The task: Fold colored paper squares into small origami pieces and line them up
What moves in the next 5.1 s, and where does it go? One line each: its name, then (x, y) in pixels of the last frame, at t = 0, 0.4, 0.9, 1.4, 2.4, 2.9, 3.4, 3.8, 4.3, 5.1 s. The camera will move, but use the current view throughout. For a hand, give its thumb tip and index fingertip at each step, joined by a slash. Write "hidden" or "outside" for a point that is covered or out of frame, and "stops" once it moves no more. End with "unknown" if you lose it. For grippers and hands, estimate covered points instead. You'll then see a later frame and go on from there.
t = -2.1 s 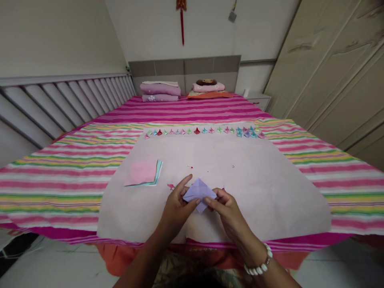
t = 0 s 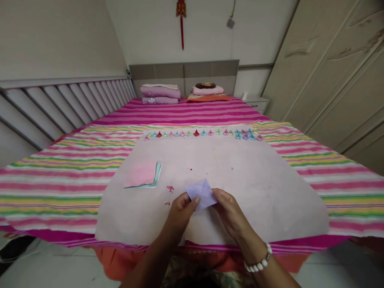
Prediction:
purple origami paper: (202, 194) (208, 213) (202, 201) (203, 199) (204, 208) (202, 204) (198, 195) (204, 205) (205, 209) (204, 205)
left hand: (201, 197)/(204, 193) (201, 207)/(203, 210) (206, 208)/(207, 207) (201, 201)/(200, 204) (202, 206)/(201, 203) (196, 194)/(197, 198) (197, 194)/(197, 198) (200, 196)/(204, 197) (200, 200)/(199, 196) (200, 198)/(198, 195)
right hand: (214, 191)/(206, 193) (209, 214)/(201, 193) (206, 205)/(206, 205) (205, 201)/(206, 201) (206, 201)/(204, 196) (204, 198)/(207, 202) (207, 199)/(210, 201) (207, 195)/(207, 201) (205, 197)/(206, 203) (202, 204)/(202, 204)

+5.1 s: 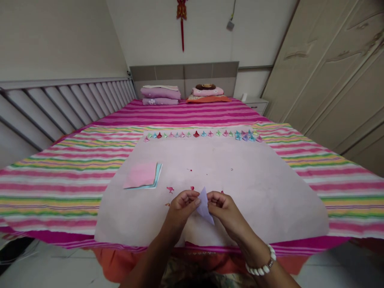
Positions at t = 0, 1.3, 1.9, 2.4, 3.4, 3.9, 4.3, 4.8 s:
purple origami paper: (204, 206) (205, 203) (204, 198) (204, 203) (203, 198) stops
left hand: (201, 199)/(199, 196) (204, 206)/(205, 196) (202, 204)/(201, 202) (203, 194)/(203, 205) (201, 201)/(195, 192) (199, 202)/(200, 200) (201, 202)/(198, 203) (195, 199)/(198, 199)
right hand: (202, 204)/(203, 205) (209, 198)/(207, 194) (203, 201)/(205, 202) (195, 208)/(199, 215) (205, 201)/(205, 188) (206, 201)/(205, 197) (208, 204)/(205, 201) (206, 200)/(206, 184)

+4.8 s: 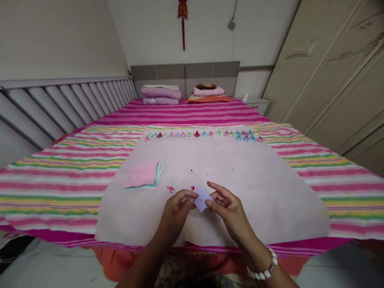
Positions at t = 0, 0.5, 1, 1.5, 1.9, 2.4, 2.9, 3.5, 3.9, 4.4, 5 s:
purple origami paper: (202, 198) (202, 198) (201, 208) (201, 201) (201, 200) (202, 204) (202, 201) (200, 199) (201, 202) (200, 197) (204, 203)
left hand: (196, 199)/(198, 198) (199, 202)/(196, 191) (200, 200)/(202, 200) (205, 201)/(205, 202) (200, 201)/(205, 199) (198, 200)/(203, 197) (203, 202)/(201, 199) (202, 199)/(201, 196) (199, 197)/(205, 198) (201, 198)/(201, 196) (199, 202)/(201, 200)
right hand: (206, 200)/(206, 184) (205, 203)/(205, 194) (209, 202)/(203, 191) (205, 201)/(206, 202) (205, 199)/(205, 199) (207, 199)/(205, 195) (206, 197)/(206, 194) (203, 200)/(205, 197) (203, 200)/(206, 201) (207, 198)/(206, 197) (206, 198)/(204, 201)

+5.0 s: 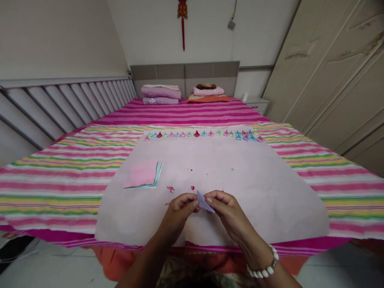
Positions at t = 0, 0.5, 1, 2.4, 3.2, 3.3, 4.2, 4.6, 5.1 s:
left hand: (200, 202)/(201, 200) (203, 202)/(203, 200) (201, 201)/(201, 197) (201, 195)/(199, 205) (203, 202)/(198, 192) (202, 203)/(196, 196) (203, 207)/(199, 206) (201, 206)/(201, 205) (204, 208)/(198, 208)
right hand: (206, 197)/(204, 201) (203, 200)/(203, 203) (206, 201)/(203, 197) (197, 206)/(200, 217) (203, 205)/(204, 197) (204, 203)/(205, 196) (202, 206)/(204, 203) (205, 205)/(205, 203) (205, 208)/(206, 207)

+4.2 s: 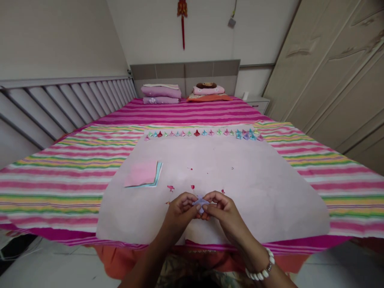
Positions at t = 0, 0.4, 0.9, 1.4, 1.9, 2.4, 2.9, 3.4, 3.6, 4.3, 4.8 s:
left hand: (203, 205)/(198, 204) (201, 204)/(201, 204) (203, 206)/(198, 207) (205, 207)/(198, 194) (198, 200)/(202, 207) (201, 207)/(202, 200) (199, 206)/(199, 204) (199, 207)/(199, 207) (199, 207)/(198, 210) (201, 202)/(193, 212) (200, 191)/(196, 203)
right hand: (202, 205)/(203, 202) (205, 204)/(205, 202) (205, 207)/(205, 206) (202, 202)/(206, 192) (203, 201)/(207, 189) (202, 204)/(210, 202) (202, 203)/(199, 199) (204, 203)/(201, 208) (205, 204)/(202, 208) (203, 203)/(209, 207) (206, 191)/(203, 193)

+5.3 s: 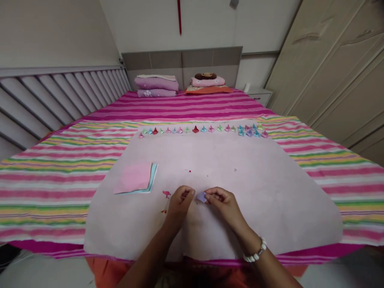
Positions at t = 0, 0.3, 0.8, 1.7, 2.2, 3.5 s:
purple origami paper: (202, 197) (203, 186) (203, 178) stops
left hand: (196, 190)/(195, 196) (201, 189)/(204, 188) (201, 187)/(204, 190) (198, 185)/(198, 185) (195, 188)/(201, 185) (201, 189)/(205, 185)
right hand: (205, 195)/(205, 194) (205, 187)/(205, 188) (206, 186)/(202, 186) (209, 187)/(207, 188) (211, 187)/(208, 188) (208, 188)/(204, 188)

